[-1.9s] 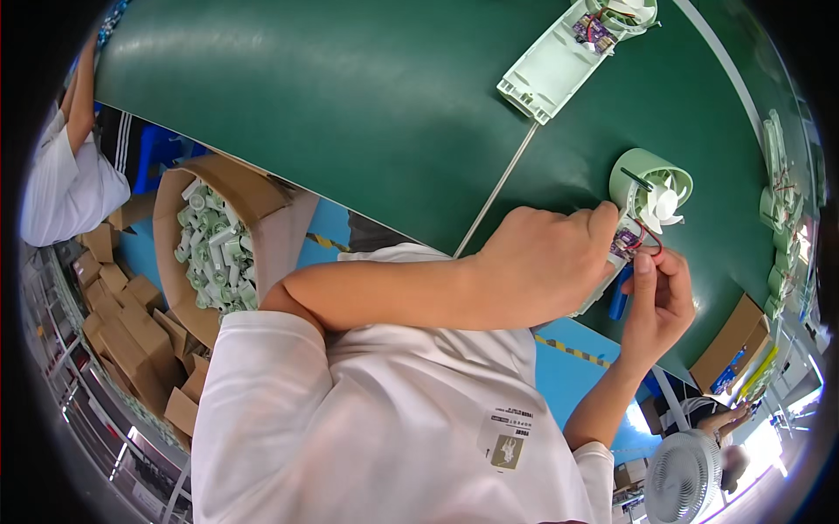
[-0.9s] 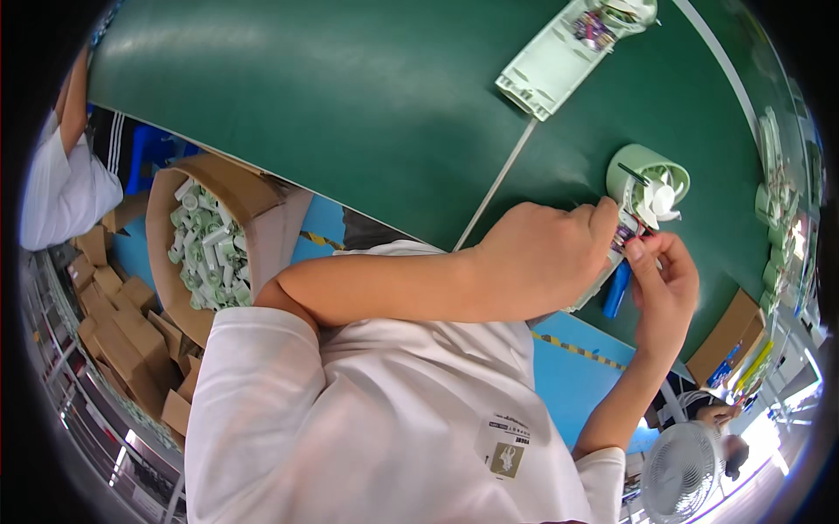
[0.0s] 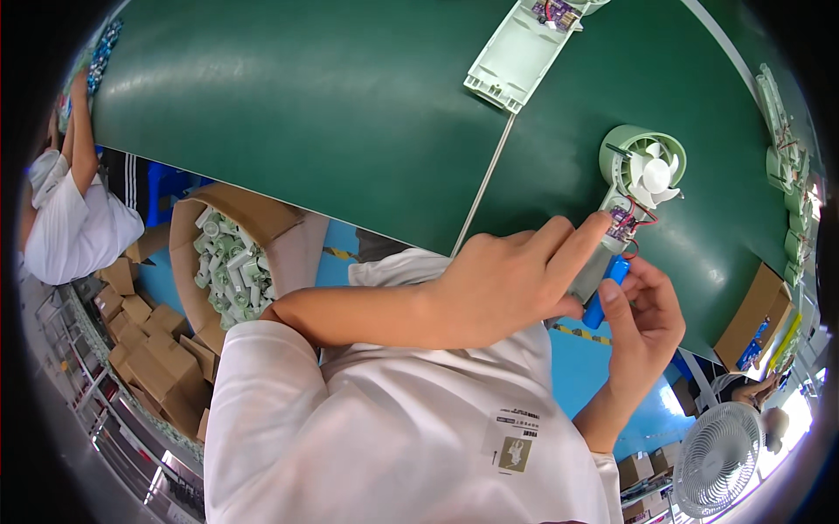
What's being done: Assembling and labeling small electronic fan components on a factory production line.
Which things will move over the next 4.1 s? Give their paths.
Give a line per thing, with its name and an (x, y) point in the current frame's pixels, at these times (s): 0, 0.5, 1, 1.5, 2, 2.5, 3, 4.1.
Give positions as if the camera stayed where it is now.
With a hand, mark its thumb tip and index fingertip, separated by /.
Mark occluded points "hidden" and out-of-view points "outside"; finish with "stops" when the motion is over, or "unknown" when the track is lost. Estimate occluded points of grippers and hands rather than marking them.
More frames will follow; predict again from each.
mint green handheld fan assembly: (623, 220) (626, 218) (620, 219) (609, 216) (625, 177) outside hidden hidden
blue cylindrical battery: (606, 292) (598, 273) (604, 263) (591, 278) (605, 215) outside hidden hidden
mint green handheld fan assembly: hidden hidden hidden hidden (772, 122) (772, 122) (772, 122) outside
mint green handheld fan assembly: hidden hidden hidden hidden (780, 109) (780, 109) (780, 109) (614, 11)
left hand: (564, 314)/(597, 215) (557, 313)/(604, 223) (590, 298)/(601, 208) (638, 225)/(611, 236) (658, 167)/(626, 179) unknown
right hand: (604, 285)/(624, 257) (595, 268)/(622, 250) (595, 270)/(629, 256) (617, 244)/(625, 233) (637, 254)/(642, 245) (632, 244)/(635, 244) unknown

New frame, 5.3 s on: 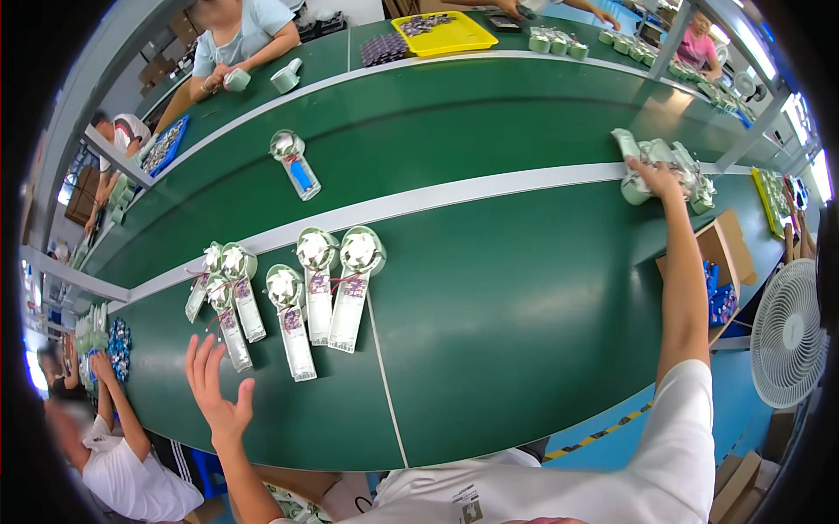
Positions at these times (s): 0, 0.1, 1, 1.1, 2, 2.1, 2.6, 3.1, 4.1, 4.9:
mint green handheld fan assembly: (291, 322) (291, 322) (291, 322) (291, 322) (291, 322) (291, 322) (299, 343) (287, 339) stops
mint green handheld fan assembly: (202, 284) (202, 284) (202, 284) (202, 284) (211, 263) (209, 278) (213, 309) (199, 328) stops
mint green handheld fan assembly: (317, 284) (317, 284) (317, 284) (317, 284) (317, 284) (317, 284) (278, 289) stops
mint green handheld fan assembly: (353, 287) (353, 287) (353, 287) (353, 287) (353, 287) (353, 287) (319, 288) (302, 287) stops
mint green handheld fan assembly: (632, 165) (622, 173) (457, 303) (463, 292) (370, 256) (370, 256) (338, 246) (319, 252) stops
mint green handheld fan assembly: (657, 162) (644, 170) (465, 345) (468, 332) (409, 280) (412, 280) (376, 292) (348, 304) stops
mint green handheld fan assembly: hidden hidden (503, 344) (508, 334) (453, 261) (455, 262) (414, 274) (385, 279) stops
mint green handheld fan assembly: hidden hidden hidden hidden hidden hidden hidden (675, 160) (511, 238) (425, 268)
mint green handheld fan assembly: hidden hidden hidden hidden hidden hidden hidden (694, 180) (524, 268) (455, 311)
left hand: (250, 377)/(220, 348) (268, 370)/(237, 335) (498, 349)/(497, 267) (505, 331)/(503, 258) (213, 257)/(211, 246) (212, 272)/(205, 263) (210, 296)/(201, 288) (419, 444)/(380, 403) (460, 409)/(434, 359) (467, 380)/(451, 332)
right hand: (627, 162)/(653, 164) (618, 173)/(646, 166) (509, 342)/(514, 288) (510, 316)/(504, 277) (431, 250)/(411, 208) (432, 251)/(412, 208) (391, 270)/(374, 218) (649, 145)/(684, 141) (513, 274)/(498, 216) (655, 162)/(664, 155)

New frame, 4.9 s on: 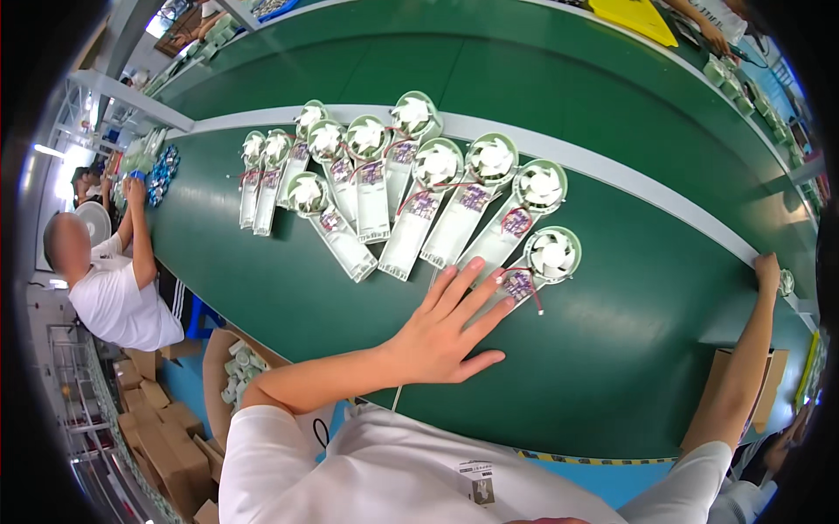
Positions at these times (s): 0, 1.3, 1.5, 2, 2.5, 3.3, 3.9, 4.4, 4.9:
mint green handheld fan assembly: (780, 278) (541, 378) (542, 376) (538, 381) (539, 380) (543, 378) (544, 378) (542, 377) (534, 375)
left hand: (493, 355)/(505, 300) (514, 418)/(507, 409) (510, 415)/(509, 409) (488, 420)/(496, 412) (490, 419)/(494, 408) (507, 406)/(490, 402) (507, 404)/(486, 404) stops
right hand: (750, 245)/(760, 244) (542, 411)/(536, 407) (539, 413)/(535, 406) (518, 415)/(522, 413) (524, 414)/(527, 411) (548, 386)/(548, 382) (551, 391)/(553, 387) (541, 396)/(540, 393) (541, 389)/(547, 392)

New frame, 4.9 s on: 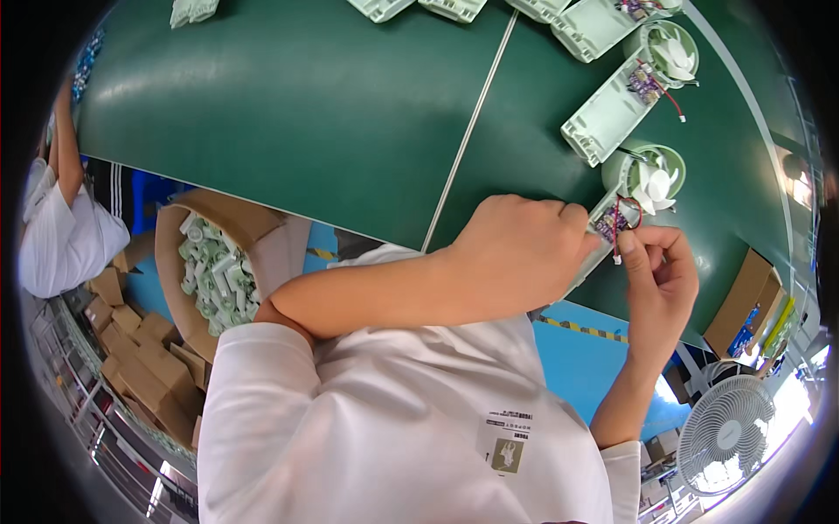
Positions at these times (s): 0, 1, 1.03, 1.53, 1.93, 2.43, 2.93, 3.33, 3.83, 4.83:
mint green handheld fan assembly: (615, 217) (624, 221) (624, 221) (624, 219) (622, 221) (622, 242) (629, 225) (612, 243) (619, 242) (621, 230)
left hand: (583, 253)/(557, 243) (590, 256)/(588, 233) (591, 254)/(588, 228) (586, 257)/(554, 251) (584, 259)/(555, 253) (592, 287)/(557, 276) (610, 262)/(564, 257) (578, 298)/(554, 282) (582, 280)/(573, 258) (569, 274)/(571, 234)
right hand: (632, 238)/(636, 245) (626, 254)/(621, 247) (628, 253)/(623, 247) (630, 229)/(633, 228) (623, 228)/(627, 236) (640, 242)/(604, 242) (640, 237)/(609, 239) (623, 247)/(599, 244) (747, 293)/(710, 246) (759, 337)/(757, 327)

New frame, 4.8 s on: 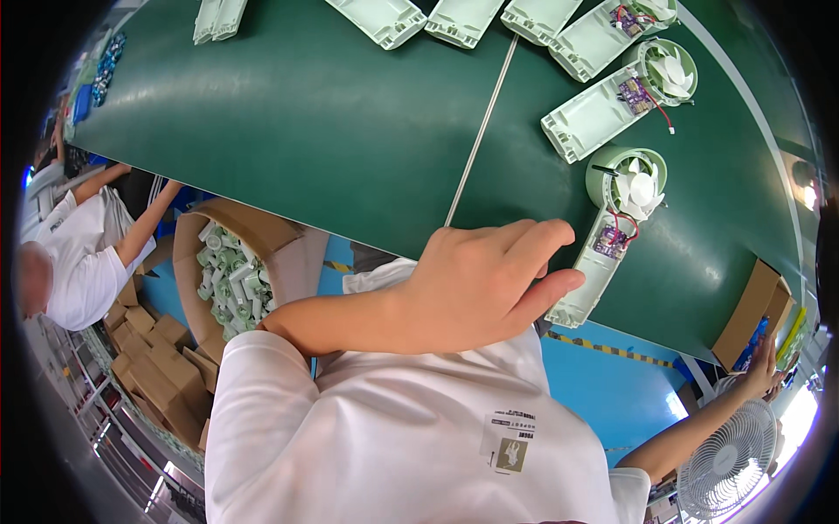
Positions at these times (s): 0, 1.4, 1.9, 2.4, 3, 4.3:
blue cylindrical battery: hidden hidden (638, 340) (647, 337) (651, 276) (625, 304)
left hand: (565, 280)/(564, 241) (599, 356)/(619, 309) (579, 320)/(602, 308) (592, 340)/(599, 321) (585, 273)/(560, 260) (569, 323)/(583, 239)
right hand: (770, 343)/(768, 332) (638, 326)/(622, 325) (610, 329)/(620, 312) (606, 322)/(621, 317) (631, 255)/(634, 258) (613, 289)/(628, 273)

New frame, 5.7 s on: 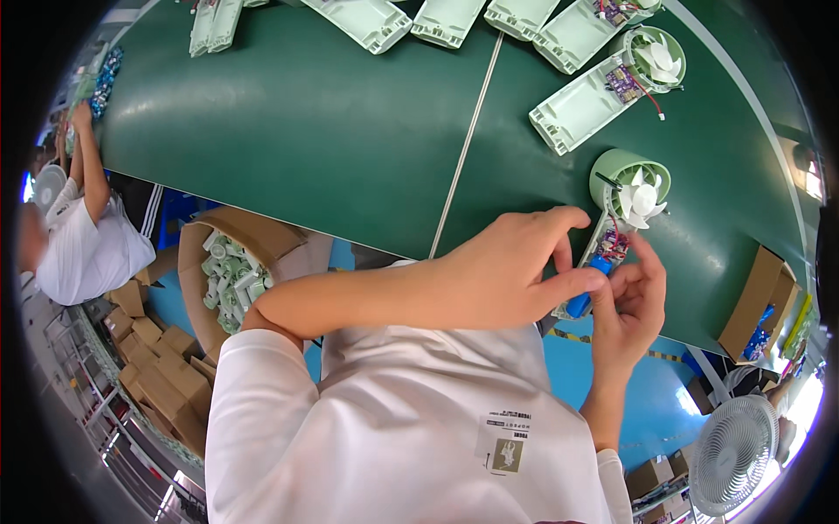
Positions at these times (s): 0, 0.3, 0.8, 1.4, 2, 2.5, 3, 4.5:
mint green handheld fan assembly: (612, 89) (612, 89) (612, 89) (612, 89) (614, 125) (611, 229) (608, 230) (621, 230)
mint green handheld fan assembly: (611, 241) (610, 237) (712, 163) hidden hidden hidden hidden hidden
blue cylindrical battery: (589, 287) (587, 287) (691, 183) outside hidden hidden hidden hidden
left hand: (590, 284)/(586, 222) (620, 232)/(598, 252) (717, 166)/(708, 167) unknown
right hand: (590, 270)/(629, 243) (592, 268)/(607, 253) (649, 283)/(659, 272) (660, 265)/(653, 266) (627, 156)/(628, 174) (612, 262)/(606, 272) (614, 266)/(604, 266) (629, 254)/(633, 254)

